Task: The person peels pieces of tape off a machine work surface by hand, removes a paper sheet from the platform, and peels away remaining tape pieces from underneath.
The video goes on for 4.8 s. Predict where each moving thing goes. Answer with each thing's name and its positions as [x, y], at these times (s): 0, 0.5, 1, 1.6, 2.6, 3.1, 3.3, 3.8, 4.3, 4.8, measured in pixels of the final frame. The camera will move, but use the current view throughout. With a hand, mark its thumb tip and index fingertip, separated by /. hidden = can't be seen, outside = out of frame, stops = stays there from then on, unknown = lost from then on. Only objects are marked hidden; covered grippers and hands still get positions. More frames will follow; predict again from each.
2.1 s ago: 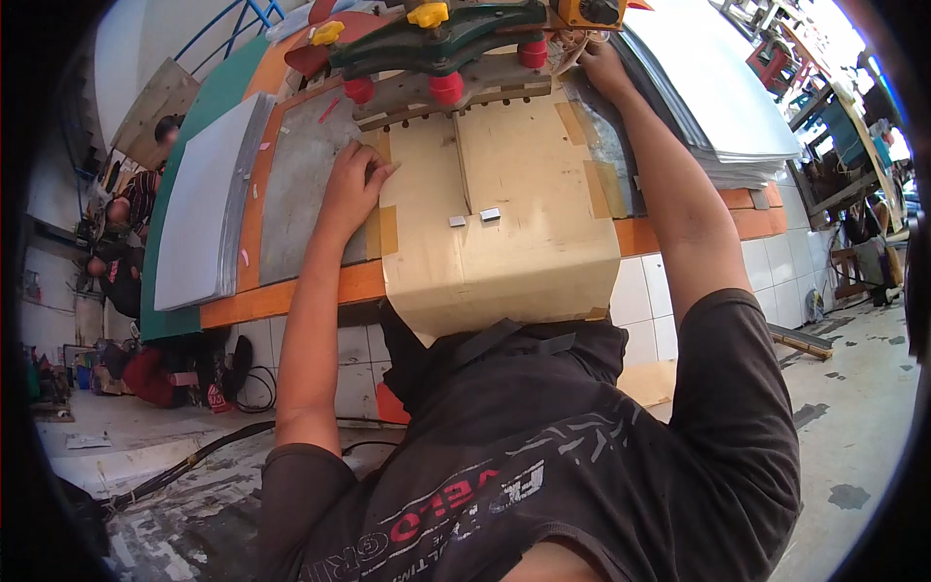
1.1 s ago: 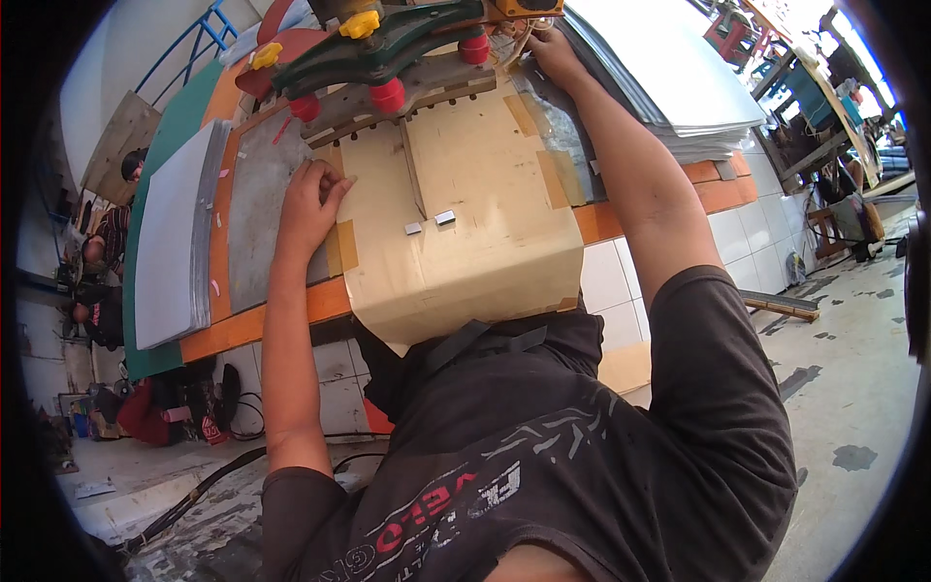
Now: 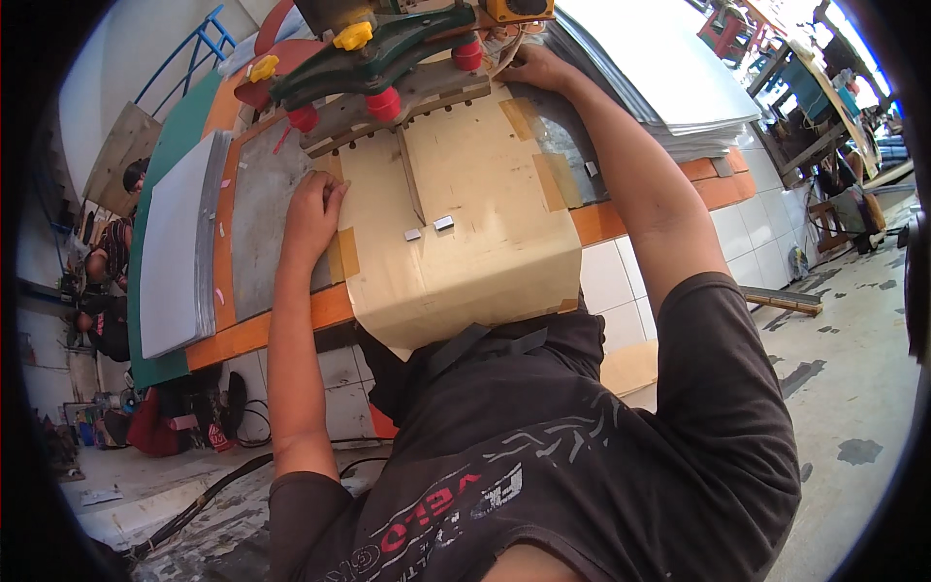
right hand: [497, 73]/[493, 55] [495, 77]/[491, 63] [495, 77]/[490, 60] [497, 77]/[493, 64] [493, 60]/[492, 45] [485, 55]/[481, 39] [474, 64]/[475, 50] [484, 65]/[484, 50] stops

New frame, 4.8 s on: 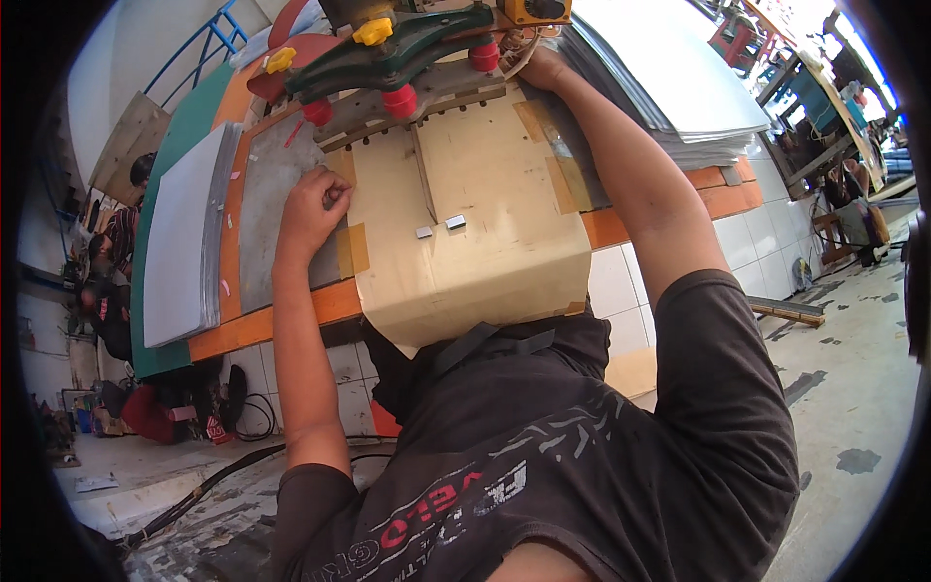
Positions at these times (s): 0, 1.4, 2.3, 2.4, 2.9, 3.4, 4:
left hand: [346, 189]/[342, 182] [349, 175]/[340, 176] [324, 168]/[318, 173] [320, 169]/[313, 174] [310, 165]/[304, 172] [337, 169]/[327, 168] [324, 167]/[315, 171]

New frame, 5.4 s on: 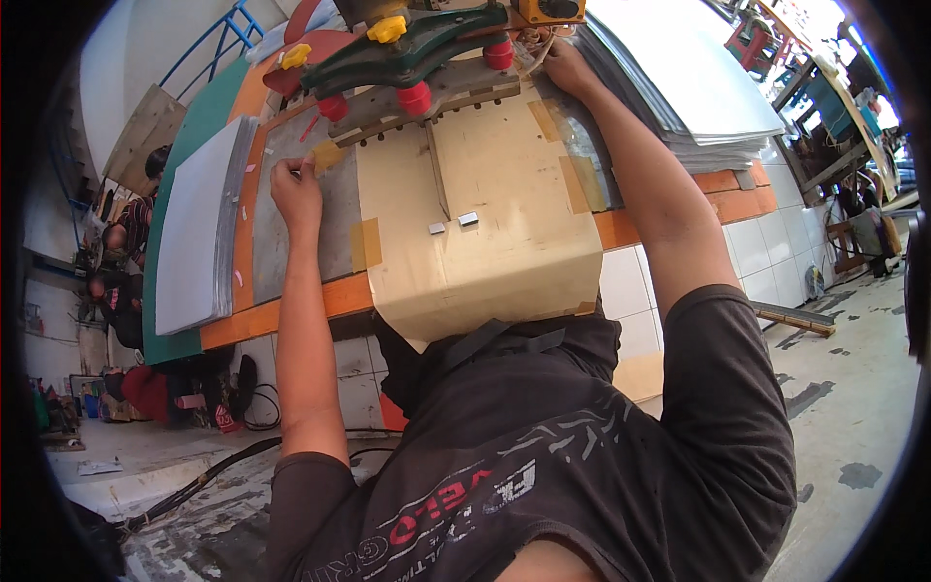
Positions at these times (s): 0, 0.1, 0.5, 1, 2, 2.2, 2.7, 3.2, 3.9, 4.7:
small brown tape piece: [326, 156] [324, 153] [280, 157] [300, 165] [308, 180] stops
left hand: [308, 154]/[303, 163] [305, 154]/[299, 163] [272, 160]/[268, 171] [279, 161]/[273, 161] [282, 160]/[302, 160] stops
right hand: [528, 43]/[526, 35] [532, 39]/[529, 32] [540, 33]/[536, 31] [546, 57]/[539, 61] [557, 136]/[563, 130] [556, 136]/[567, 131] [556, 133]/[567, 128] [559, 125]/[569, 120] [553, 126]/[560, 121] [551, 128]/[567, 119]

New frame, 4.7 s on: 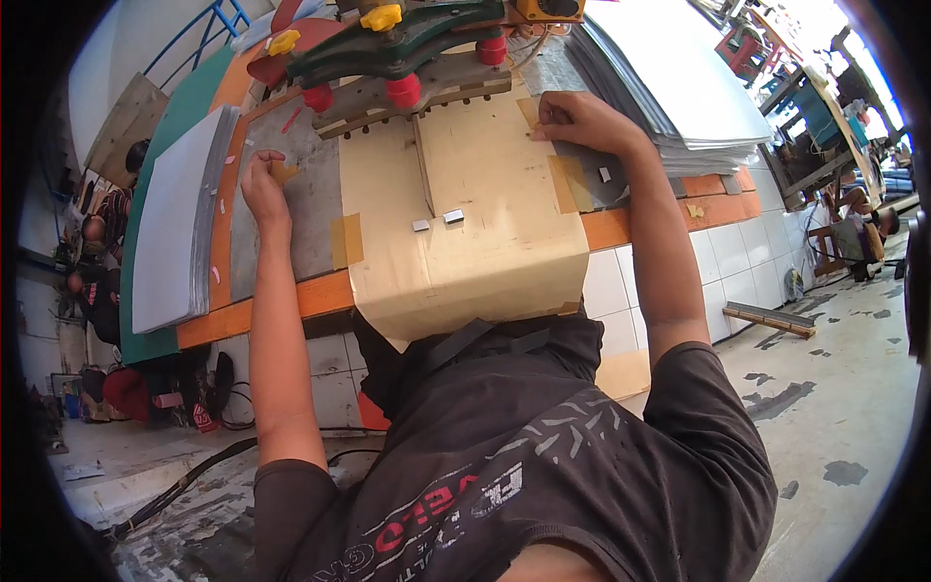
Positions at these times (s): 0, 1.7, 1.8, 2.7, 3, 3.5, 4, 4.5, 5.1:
narrow brown tape piece: [529, 115] [576, 70] [574, 71] [586, 88] stops
left hand: [261, 156]/[280, 154] [263, 149]/[261, 147] [260, 149]/[258, 147] [281, 142]/[289, 149] [291, 141]/[294, 148] stops
right hand: [536, 127]/[552, 118] [581, 63]/[592, 60] [582, 63]/[592, 60] [558, 90]/[565, 90] [580, 180]/[589, 178] [569, 214]/[582, 212] [576, 206]/[588, 204] [571, 210]/[585, 209] [570, 208]/[583, 211]

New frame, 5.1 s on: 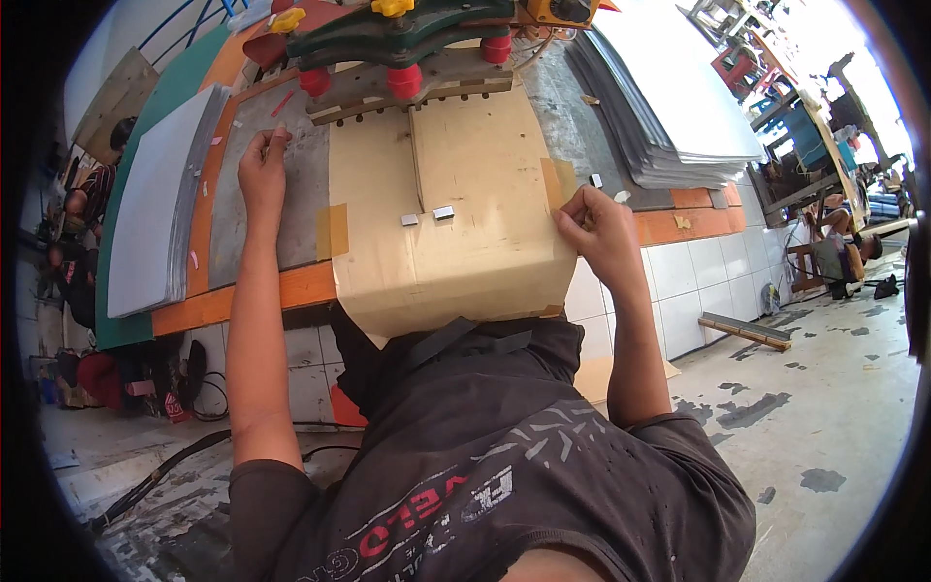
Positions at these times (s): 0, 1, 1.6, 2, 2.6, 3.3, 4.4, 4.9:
wide brown tape piece: [559, 183] [561, 183] [559, 181] [560, 184] [558, 178] [572, 186] [569, 199] [574, 202]
right hand: [560, 212]/[572, 215] [565, 212]/[573, 209] [566, 200]/[574, 200] [579, 189]/[584, 193] [566, 193]/[576, 199] [598, 181]/[598, 194] [587, 218]/[594, 206] [589, 197]/[591, 187]

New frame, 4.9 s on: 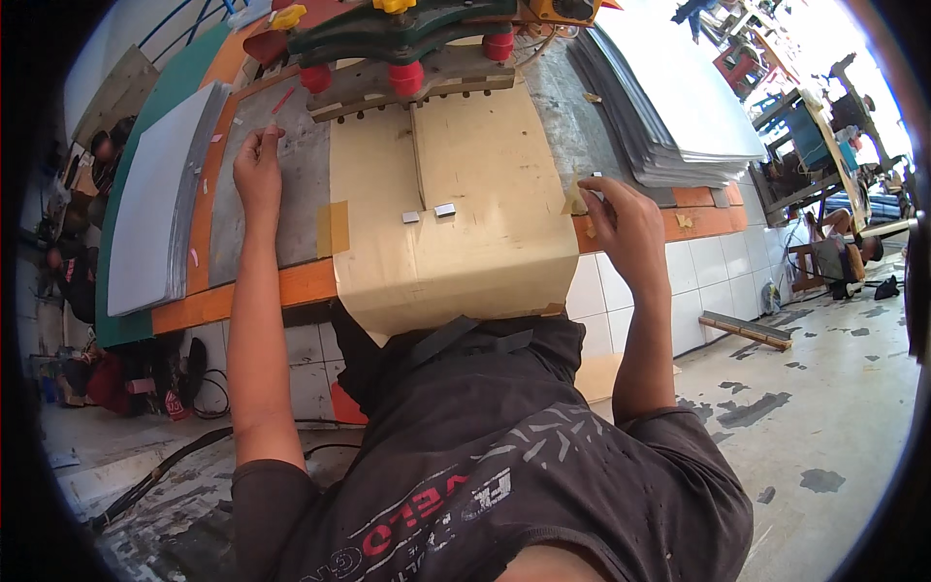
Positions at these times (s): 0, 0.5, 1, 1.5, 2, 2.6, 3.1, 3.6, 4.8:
wide brown tape piece: [575, 199] [572, 194] [571, 193] [571, 193] [574, 193] [570, 197] [578, 189] [627, 193] [469, 274]
left hand: [272, 125]/[280, 132] [271, 124]/[280, 132] [270, 124]/[279, 132] [269, 125]/[278, 133] [268, 124]/[277, 132] [264, 122]/[273, 128] [265, 125]/[274, 132] [234, 124]/[241, 114] [447, 272]/[429, 140]
right hand: [590, 194]/[592, 185] [580, 214]/[585, 208] [577, 214]/[589, 208] [578, 212]/[586, 204] [581, 214]/[582, 204] [578, 201]/[586, 198] [588, 183]/[594, 183] [645, 189]/[634, 189] [472, 292]/[457, 215]

